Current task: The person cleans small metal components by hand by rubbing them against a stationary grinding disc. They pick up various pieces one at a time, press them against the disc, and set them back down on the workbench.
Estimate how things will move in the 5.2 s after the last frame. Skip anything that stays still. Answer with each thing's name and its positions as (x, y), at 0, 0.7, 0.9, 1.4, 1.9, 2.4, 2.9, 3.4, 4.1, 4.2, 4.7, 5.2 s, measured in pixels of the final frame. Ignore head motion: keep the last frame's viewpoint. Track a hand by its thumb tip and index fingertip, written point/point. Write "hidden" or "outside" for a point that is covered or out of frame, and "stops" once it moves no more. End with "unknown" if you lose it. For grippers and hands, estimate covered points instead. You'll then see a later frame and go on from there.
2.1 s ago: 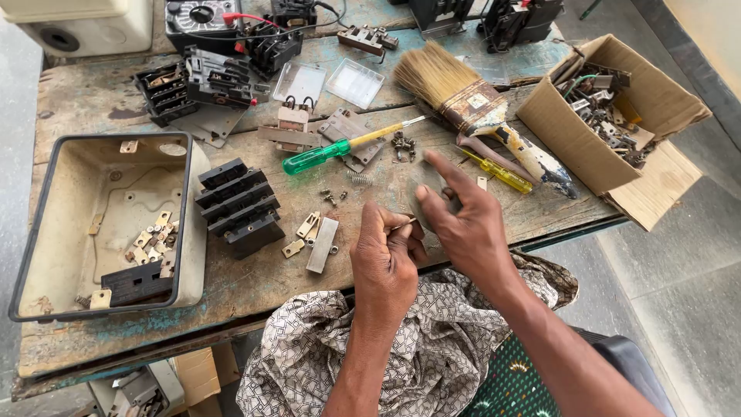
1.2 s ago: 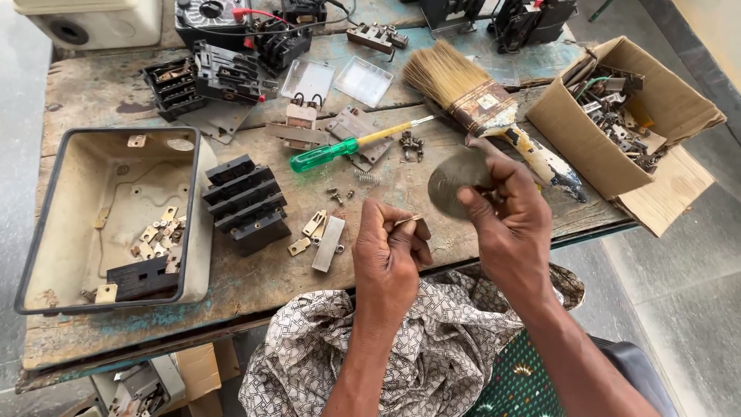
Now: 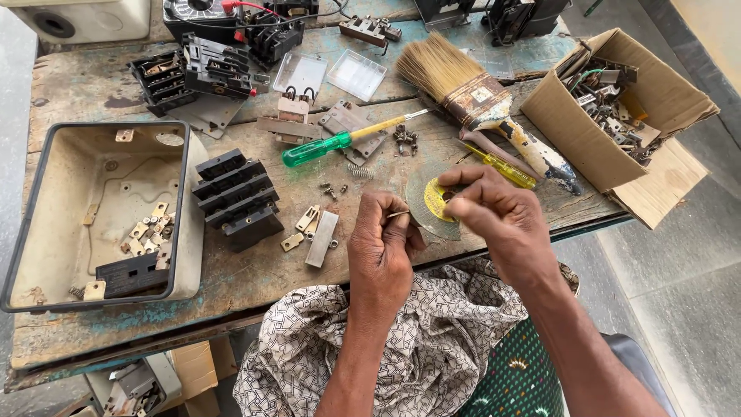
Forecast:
round grinding disc: (440, 202) (463, 200) (440, 203) (430, 201) (433, 199) (435, 207) (452, 200) (438, 217) (434, 210) (432, 192) (441, 199) (454, 219)
left hand: (406, 213)/(409, 215) (409, 212)/(409, 214) (410, 213)/(408, 219) (412, 217)/(410, 227) (415, 221)/(416, 229) (413, 218)/(414, 226) (409, 215)/(409, 224) (411, 214)/(407, 223) (408, 215)/(405, 224) (410, 218)/(409, 228) (407, 214)/(408, 217) (403, 209)/(407, 212)
right hand: (456, 213)/(453, 211) (447, 188)/(459, 142) (417, 205)/(435, 147) (423, 201)/(424, 166) (418, 196)/(420, 156) (419, 205)/(421, 168) (439, 192)/(442, 153) (420, 211)/(423, 173) (421, 205)/(425, 171) (414, 185)/(417, 150) (427, 193)/(426, 161) (443, 215)/(440, 186)

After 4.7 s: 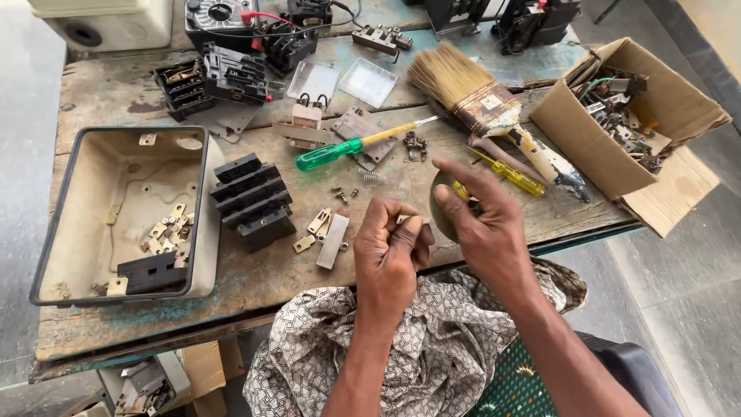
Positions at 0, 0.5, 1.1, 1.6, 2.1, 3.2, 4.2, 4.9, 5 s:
round grinding disc: (450, 203) (464, 222) (449, 213) (446, 220) (446, 213) (450, 209) (444, 197) (444, 215) (444, 202)
left hand: (417, 216)/(418, 220) (413, 211)/(417, 215) (423, 218)/(425, 229) (420, 215)/(419, 231) (421, 218)/(419, 235) (420, 217)/(425, 217) (421, 219)/(419, 224) stops
right hand: (437, 196)/(436, 165) (453, 218)/(450, 189) (436, 212)/(434, 183) (431, 212)/(430, 185) (433, 207)/(433, 183) (439, 202)/(439, 174) (433, 193)/(436, 166) (432, 206)/(432, 177) (431, 193)/(432, 163)

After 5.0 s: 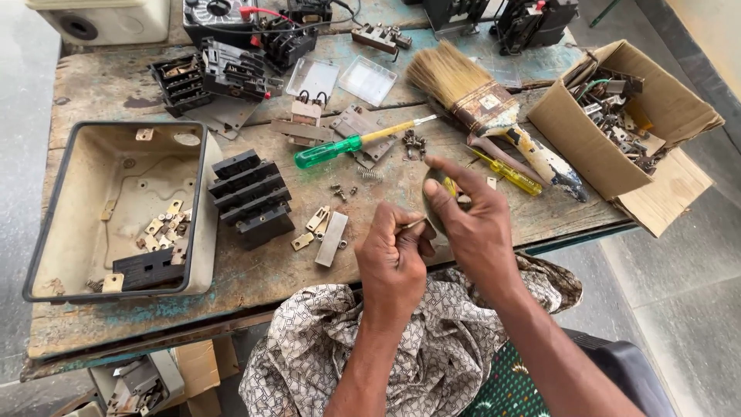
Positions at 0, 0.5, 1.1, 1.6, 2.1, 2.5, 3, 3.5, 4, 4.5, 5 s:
round grinding disc: (442, 198) (442, 214) (453, 195) (439, 211) (439, 191) (437, 185) (506, 194) (479, 197) (447, 193) (415, 215) (387, 228)
small flat metal contact strip: (411, 225) (411, 224) (414, 218) (407, 216) (411, 218) (414, 216) (425, 213) (462, 194) stops
small flat metal contact strip: (323, 225) (323, 225) (323, 225) (323, 225) (323, 225) (323, 225) (323, 225) (323, 225) (330, 225) (337, 224) (343, 224)
left hand: (419, 216)/(419, 223) (420, 215)/(418, 226) (418, 216)/(419, 222) (413, 214)/(412, 221) (417, 216)/(416, 226) (416, 216)/(417, 223) (425, 217)/(431, 210) (428, 225)/(434, 194) (320, 224)/(313, 213) (323, 216)/(317, 202) (355, 212)/(362, 200)
right hand: (429, 189)/(430, 160) (428, 204)/(429, 174) (439, 185)/(440, 158) (428, 200)/(430, 175) (427, 182)/(429, 157) (424, 171)/(426, 145) (501, 177)/(507, 151) (468, 193)/(478, 155) (435, 199)/(448, 149) (420, 223)/(421, 174) (401, 273)/(397, 238)

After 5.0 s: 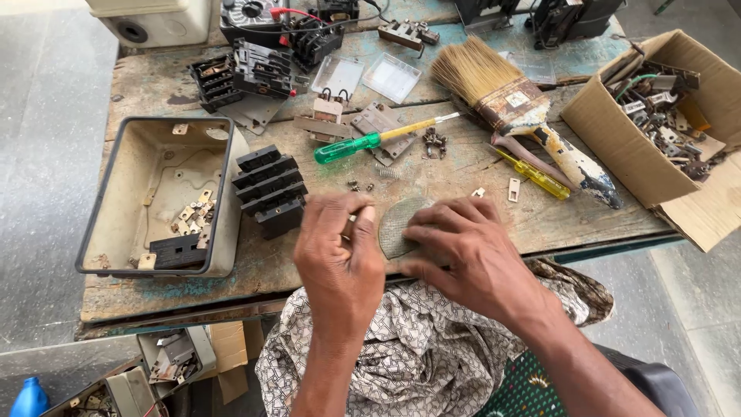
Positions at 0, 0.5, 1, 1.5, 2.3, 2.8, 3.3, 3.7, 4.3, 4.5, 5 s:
round grinding disc: (408, 227) (418, 217) stops
small flat metal contact strip: (351, 220) (420, 222) (432, 209) (430, 224) (409, 211) hidden hidden hidden hidden hidden hidden
left hand: (364, 209)/(369, 198) (417, 217)/(420, 210) (401, 245)/(392, 218) (406, 238)/(403, 208) (410, 249)/(403, 211) (403, 243)/(406, 220) (401, 243)/(404, 222) (404, 239)/(405, 222) (404, 241)/(406, 225) (401, 242)/(402, 220) (403, 245)/(403, 226)
right hand: (411, 271)/(410, 237) (429, 236)/(427, 206) (445, 221)/(443, 208) (457, 221)/(452, 205) (423, 214)/(420, 209) (416, 203)/(416, 201) (425, 219)/(425, 214) (426, 227)/(422, 220) (408, 204)/(417, 205) (436, 229)/(433, 221) (420, 216)/(418, 211)

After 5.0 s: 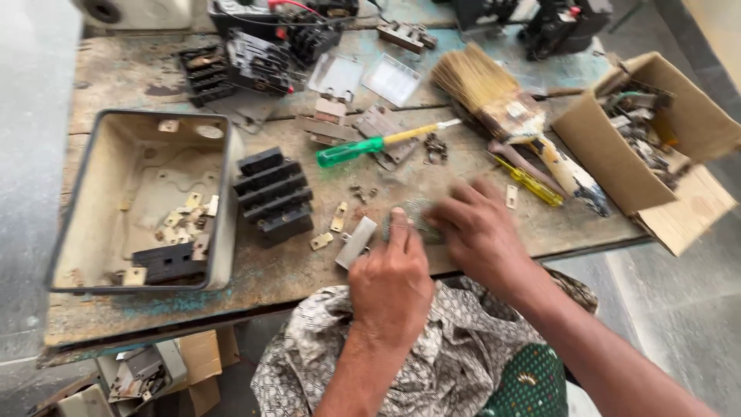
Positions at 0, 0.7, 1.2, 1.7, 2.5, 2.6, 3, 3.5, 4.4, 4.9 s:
small flat metal contact strip: hidden hidden (428, 227) (442, 215) hidden hidden hidden hidden hidden hidden
right hand: (432, 221)/(429, 215) (454, 238)/(447, 231) (444, 234)/(432, 218) (470, 205)/(455, 190) (449, 233)/(444, 230) (447, 233)/(442, 227) (444, 232)/(438, 231) (431, 214)/(432, 211) (449, 238)/(439, 233) (429, 220)/(427, 218)

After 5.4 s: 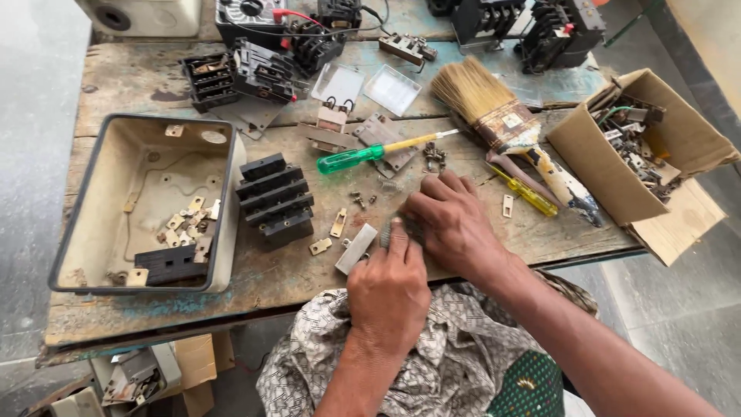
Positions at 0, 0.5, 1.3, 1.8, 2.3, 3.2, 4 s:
right hand: (409, 219)/(412, 215) (438, 244)/(427, 238) (442, 242)/(426, 235) (444, 243)/(440, 228) (445, 244)/(443, 232) (439, 225)/(445, 226) (431, 223)/(441, 227)

